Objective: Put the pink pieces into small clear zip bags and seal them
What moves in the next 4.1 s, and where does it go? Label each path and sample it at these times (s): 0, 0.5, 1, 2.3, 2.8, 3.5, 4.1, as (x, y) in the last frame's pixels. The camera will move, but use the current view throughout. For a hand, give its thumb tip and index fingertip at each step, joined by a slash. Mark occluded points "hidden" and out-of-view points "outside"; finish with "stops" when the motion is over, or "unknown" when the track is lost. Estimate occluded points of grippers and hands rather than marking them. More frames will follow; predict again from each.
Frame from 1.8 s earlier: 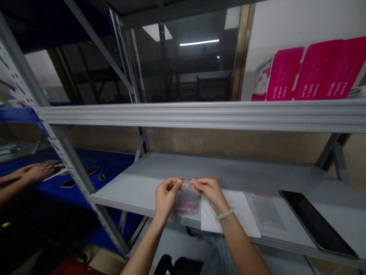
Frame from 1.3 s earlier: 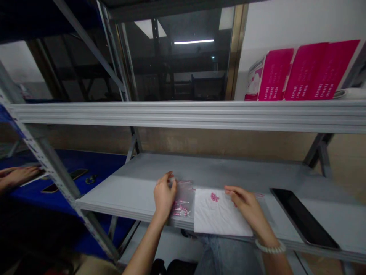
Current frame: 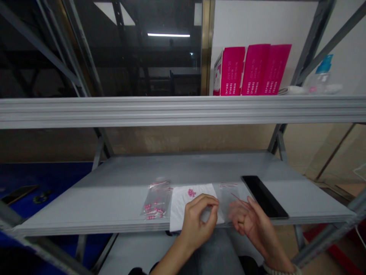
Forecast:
small clear zip bag: (228, 208) (202, 216) (194, 217) (192, 229) (194, 229) (191, 220) (187, 220)
left hand: (215, 205)/(221, 208) (191, 212)/(195, 204) (181, 203)/(187, 197) (210, 252)/(204, 206) (202, 239)/(201, 217) (201, 224)/(193, 212) (198, 222)/(192, 211)
right hand: (243, 198)/(233, 207) (217, 212)/(217, 217) (212, 217)/(216, 228) (200, 224)/(206, 230) (201, 224)/(214, 228) (198, 195)/(194, 196) (196, 195)/(195, 198)

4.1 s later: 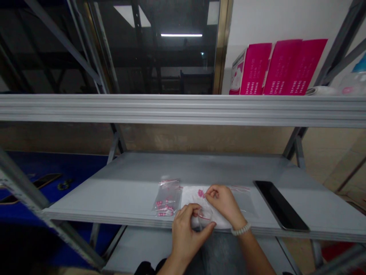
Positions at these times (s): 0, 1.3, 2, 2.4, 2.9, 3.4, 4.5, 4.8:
small clear zip bag: (202, 221) (200, 221) (200, 221) (200, 220) (202, 224) (207, 224) (191, 229) (175, 220)
left hand: (208, 223)/(202, 212) (207, 222)/(201, 212) (207, 221)/(201, 211) (208, 221)/(201, 212) (209, 227)/(202, 214) (213, 233)/(211, 218) (193, 209)/(196, 218) (175, 200)/(176, 206)
right hand: (206, 196)/(205, 199) (202, 195)/(200, 196) (205, 193)/(204, 196) (206, 197)/(204, 199) (210, 217)/(211, 220) (219, 215)/(222, 214) (198, 212)/(201, 216) (183, 200)/(185, 202)

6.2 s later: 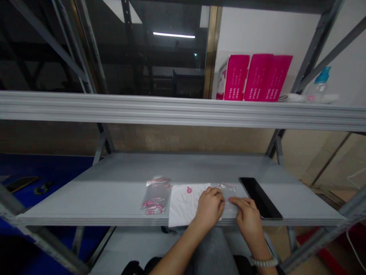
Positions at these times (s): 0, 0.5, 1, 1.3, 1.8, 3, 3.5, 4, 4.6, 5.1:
small clear zip bag: (230, 199) (217, 206) (191, 200) (186, 202) (187, 211) (184, 219) (186, 214) (186, 213) (188, 215) (187, 216)
left hand: (224, 201)/(228, 203) (202, 203)/(207, 206) (175, 203)/(179, 203) (187, 217)/(193, 215) (193, 213)/(188, 225) (181, 224)/(175, 234) (192, 234)/(193, 204) (195, 223)/(192, 209) stops
right hand: (240, 211)/(228, 200) (228, 197)/(222, 203) (204, 210)/(206, 216) (195, 217)/(201, 226) (184, 225)/(193, 227) (192, 219)/(198, 232) (194, 216)/(203, 224) (201, 205)/(198, 203) (199, 196)/(197, 196) (195, 199)/(193, 201)

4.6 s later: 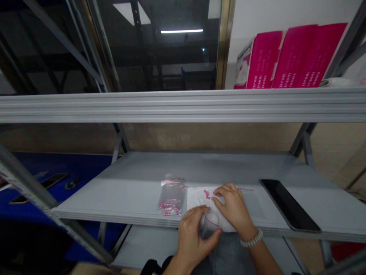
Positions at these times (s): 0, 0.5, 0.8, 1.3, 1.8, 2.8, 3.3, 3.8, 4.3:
small clear zip bag: (210, 224) (211, 225) (210, 223) (211, 222) (210, 223) (209, 223) (210, 223) (210, 222) (202, 226)
left hand: (216, 229)/(211, 211) (215, 230)/(211, 211) (215, 228)/(210, 211) (216, 227)/(210, 211) (216, 227)/(210, 211) (216, 226)/(210, 211) (215, 226)/(210, 211) (215, 225)/(210, 210) (209, 223)/(207, 216)
right hand: (216, 198)/(213, 198) (212, 202)/(210, 204) (211, 195)/(211, 198) (211, 196)/(211, 199) (209, 196)/(210, 199) (213, 196)/(209, 198) (211, 195)/(205, 193) (212, 202)/(209, 205) (218, 216)/(217, 217)

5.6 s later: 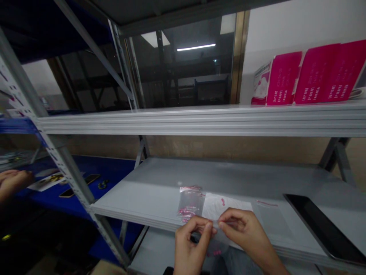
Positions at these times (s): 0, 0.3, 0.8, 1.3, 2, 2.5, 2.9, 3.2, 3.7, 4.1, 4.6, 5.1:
small clear zip bag: (217, 238) (199, 222) (189, 202) stops
small clear zip bag: (273, 219) (273, 219) (273, 219) (273, 217) (276, 218) (236, 213) (238, 217) (238, 219) (231, 226) (227, 225) (235, 232) (234, 231)
left hand: (209, 223)/(212, 230) (191, 208)/(193, 214) (183, 183)/(184, 186) (241, 217)/(246, 209) (266, 236)/(276, 242) (239, 223)/(235, 230) (238, 218)/(235, 232) (229, 222)/(230, 232) (233, 239)/(232, 209) (229, 239)/(228, 221) (244, 251)/(234, 225) (242, 246)/(232, 225)
right hand: (217, 223)/(217, 226) (204, 209)/(203, 211) (213, 184)/(208, 182) (269, 204)/(261, 199) (277, 218)/(280, 223) (234, 222)/(238, 233) (238, 226)/(239, 234) (232, 222)/(238, 233) (239, 230)/(242, 232) (236, 214)/(235, 208) (241, 213)/(239, 203) (232, 205)/(230, 207)

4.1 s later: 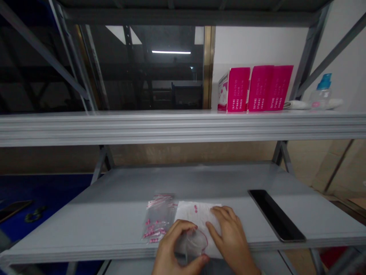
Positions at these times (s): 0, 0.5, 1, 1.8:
small clear zip bag: (193, 244) (204, 247) stops
left hand: (200, 255)/(198, 235) (216, 263)/(206, 236) (214, 258)/(204, 237) (211, 252)/(204, 237)
right hand: (209, 222)/(208, 216) (214, 219)/(212, 209) (205, 213)/(203, 215) (202, 209)/(202, 210)

